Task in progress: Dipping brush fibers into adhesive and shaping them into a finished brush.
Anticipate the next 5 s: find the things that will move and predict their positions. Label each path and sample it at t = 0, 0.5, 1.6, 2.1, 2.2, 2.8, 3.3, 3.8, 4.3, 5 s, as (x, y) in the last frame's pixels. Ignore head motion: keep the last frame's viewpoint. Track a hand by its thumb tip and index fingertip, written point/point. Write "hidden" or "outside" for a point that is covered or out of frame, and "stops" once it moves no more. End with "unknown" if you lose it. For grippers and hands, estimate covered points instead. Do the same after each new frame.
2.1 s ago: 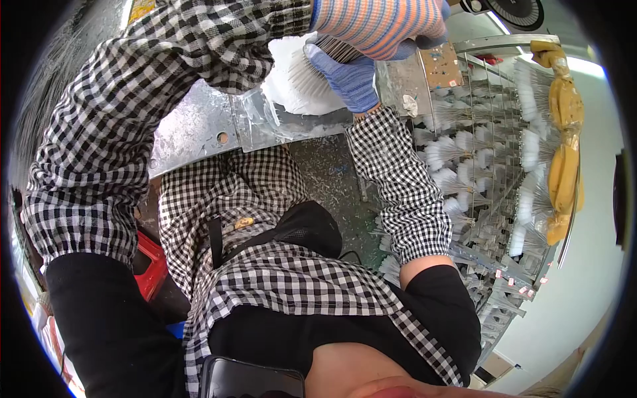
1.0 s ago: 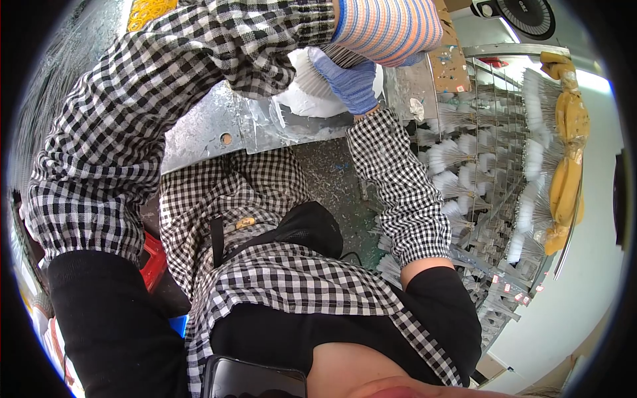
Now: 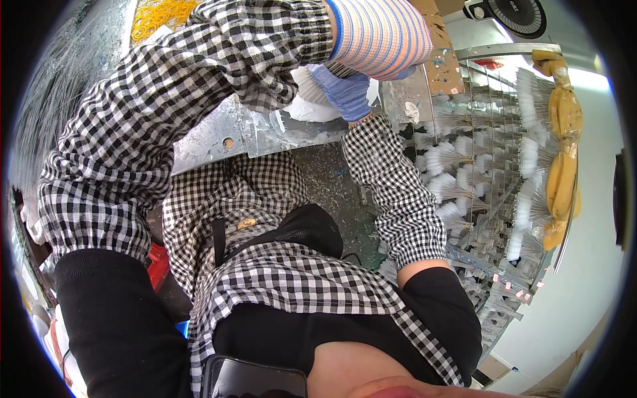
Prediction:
bundle of gray brush fibers: (338, 70) (350, 70) (131, 83) (132, 54) (141, 51) (175, 58) (173, 72) (197, 115) (196, 86) (223, 82)
yellow rubber band: hidden hidden hidden hidden hidden outside (198, 13) (190, 36) (122, 76) hidden
left hand: (387, 62)/(381, 53) (453, 67)/(468, 4) (164, 92)/(164, 89) (168, 10)/(153, 14) (172, 8)/(157, 17) (230, 35)/(213, 36) (229, 73)/(220, 61) (254, 102)/(249, 82) (177, 67)/(214, 49) (198, 100)/(218, 80)
right hand: (304, 75)/(320, 41) (310, 72)/(336, 37) (215, 22)/(214, 18) outside outside (176, 22)/outside (199, 63)/(179, 8) (189, 48)/(167, 18) unknown

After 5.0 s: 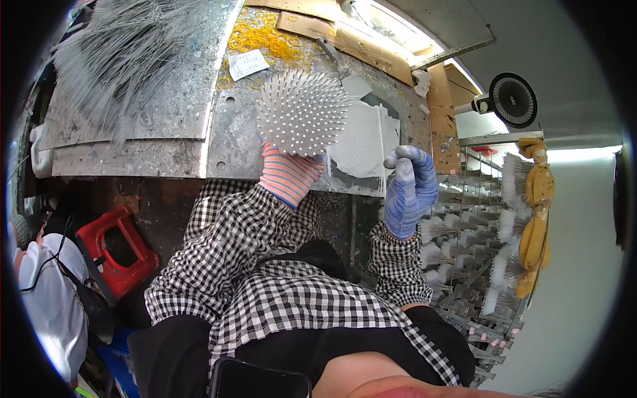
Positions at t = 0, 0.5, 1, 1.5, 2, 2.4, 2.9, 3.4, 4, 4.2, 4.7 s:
bundle of gray brush fibers: (303, 113) (293, 121) (303, 135) (314, 85) (343, 85) (407, 113) (380, 129) (370, 133) stops
yellow rubber band: hidden hidden hidden (314, 19) (380, 63) (418, 97) hidden hidden hidden hidden hidden
left hand: (275, 118)/(299, 110) (274, 124)/(301, 118) (266, 103)/(309, 103) (338, 78)/(332, 61) (376, 75)/(371, 72) (449, 124)/(453, 103) (422, 141)/(432, 126) (394, 128)/(407, 122) (400, 137)/(411, 129) (406, 142)/(415, 133) (413, 146)/(413, 134)
right hand: (401, 162)/(402, 149) (394, 162)/(396, 149) (397, 160)/(395, 148) (359, 129)/(358, 121) (346, 135)/(358, 119) (353, 132)/(369, 101) (345, 134)/(363, 112) (342, 136)/(363, 110) stops

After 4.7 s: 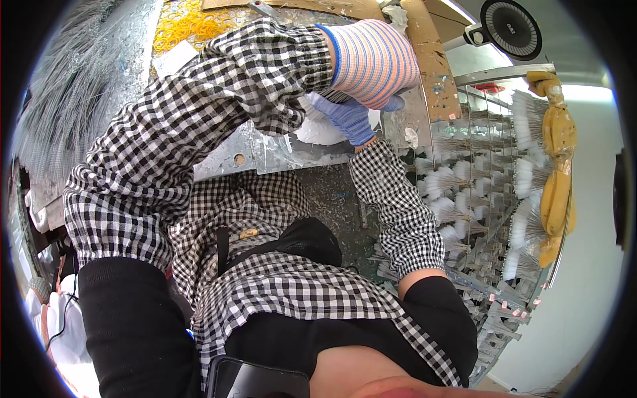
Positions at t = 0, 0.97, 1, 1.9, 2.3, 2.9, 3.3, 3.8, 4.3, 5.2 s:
bundle of gray brush fibers: (338, 96) (313, 122) (305, 121) (254, 94) (307, 122) (280, 86) (298, 65) (303, 60) (305, 54) (345, 82)
yellow rubber band: hidden (309, 153) (295, 163) hidden hidden (276, 5) hidden hidden hidden (364, 87)
left hand: (385, 97)/(383, 82) (320, 105)/(314, 103) (316, 108)/(316, 110) (266, 133)/(271, 105) (258, 122)/(268, 90) (302, 57)/(311, 74) (334, 49)/(324, 56) (337, 56)/(334, 46) (337, 50)/(329, 38) (330, 88)/(353, 64)
right hand: (306, 101)/(328, 70) (301, 94)/(302, 74) (296, 94)/(288, 77) (260, 167)/(269, 115) (278, 156)/(261, 114) (333, 115)/(334, 96) (313, 120)/(327, 105) (324, 106)/(330, 88) (316, 96)/(327, 76) (314, 96)/(323, 76)

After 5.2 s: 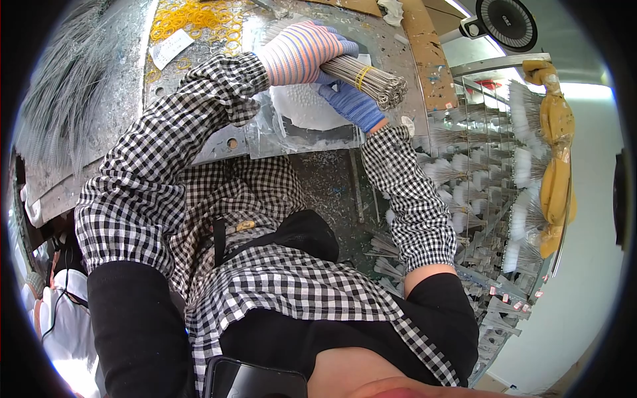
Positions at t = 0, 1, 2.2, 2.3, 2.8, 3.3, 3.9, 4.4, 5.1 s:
bundle of gray brush fibers: (343, 72) (273, 34) (188, 76) (181, 88) (100, 192) (95, 174) (81, 187) (125, 225) (80, 178)
black smartphone: (256, 380) (256, 380) hidden hidden (336, 127) (401, 108) (413, 114) stops
yellow rubber band: (362, 77) hidden hidden hidden hidden hidden hidden hidden (35, 203)
left hand: (328, 77)/(351, 52) (262, 8)/(265, 0) (199, 87)/(202, 66) (215, 105)/(203, 82) (104, 168)/(82, 151) (112, 142)/(77, 121) (110, 168)/(81, 137) (117, 235)/(123, 215) (73, 190)/(79, 156)
right hand: (312, 87)/(321, 67) (384, 95)/(401, 71) outside outside (352, 195)/(385, 133) (391, 120)/(415, 125) (412, 127)/(430, 125) (265, 183)/(262, 153) (193, 171)/(181, 143)

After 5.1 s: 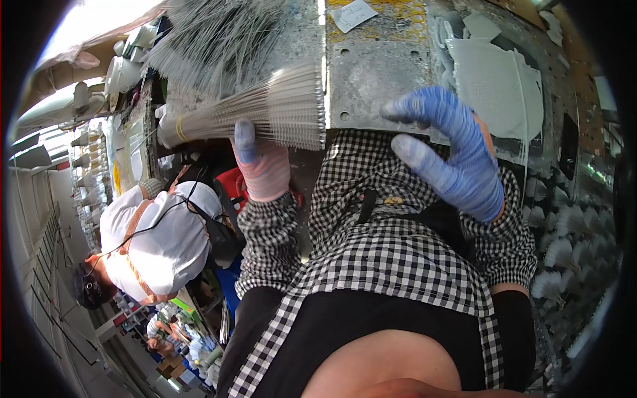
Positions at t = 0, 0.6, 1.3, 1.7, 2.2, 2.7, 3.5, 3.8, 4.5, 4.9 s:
bundle of gray brush fibers: (249, 114) (390, 63) (390, 39) (404, 25) (427, 30) (464, 48) (515, 78) (512, 75) (519, 81) (514, 79)
yellow rubber band: (181, 128) (365, 6) outside outside hidden hidden (524, 83) (520, 81) (526, 87) (524, 86)
left hand: (240, 125)/(249, 94) (394, 50)/(408, 51) (388, 55)/(391, 55) (397, 51)/(410, 44) (412, 32)/(419, 12) (473, 27)/(468, 5) (513, 75)/(530, 60) stops
right hand: (405, 145)/(396, 114) (416, 80)/(415, 69) (433, 90)/(433, 74) (442, 82)/(438, 69) (448, 68)/(453, 54) (477, 65)/(477, 51) (493, 80)/(491, 54) (487, 77)/(488, 53) (516, 68)/(502, 49) (523, 70)/(505, 54)

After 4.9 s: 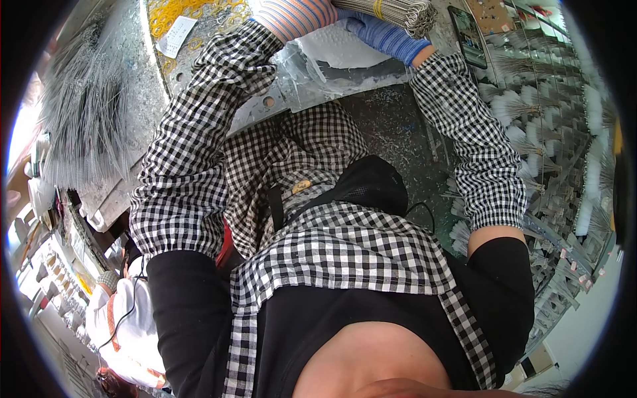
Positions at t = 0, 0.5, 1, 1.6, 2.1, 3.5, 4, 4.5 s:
bundle of gray brush fibers: (363, 7) (301, 7) (299, 6) (318, 1) hidden (191, 62) (212, 75) (214, 70)
left hand: (352, 5)/outside outside outside outside outside (181, 62)/(210, 33) (213, 88)/(226, 72) (191, 103)/(204, 75)
right hand: outside outside outside outside (338, 10)/outside (441, 82)/(446, 80) (377, 95)/(386, 90) (373, 99)/(382, 97)

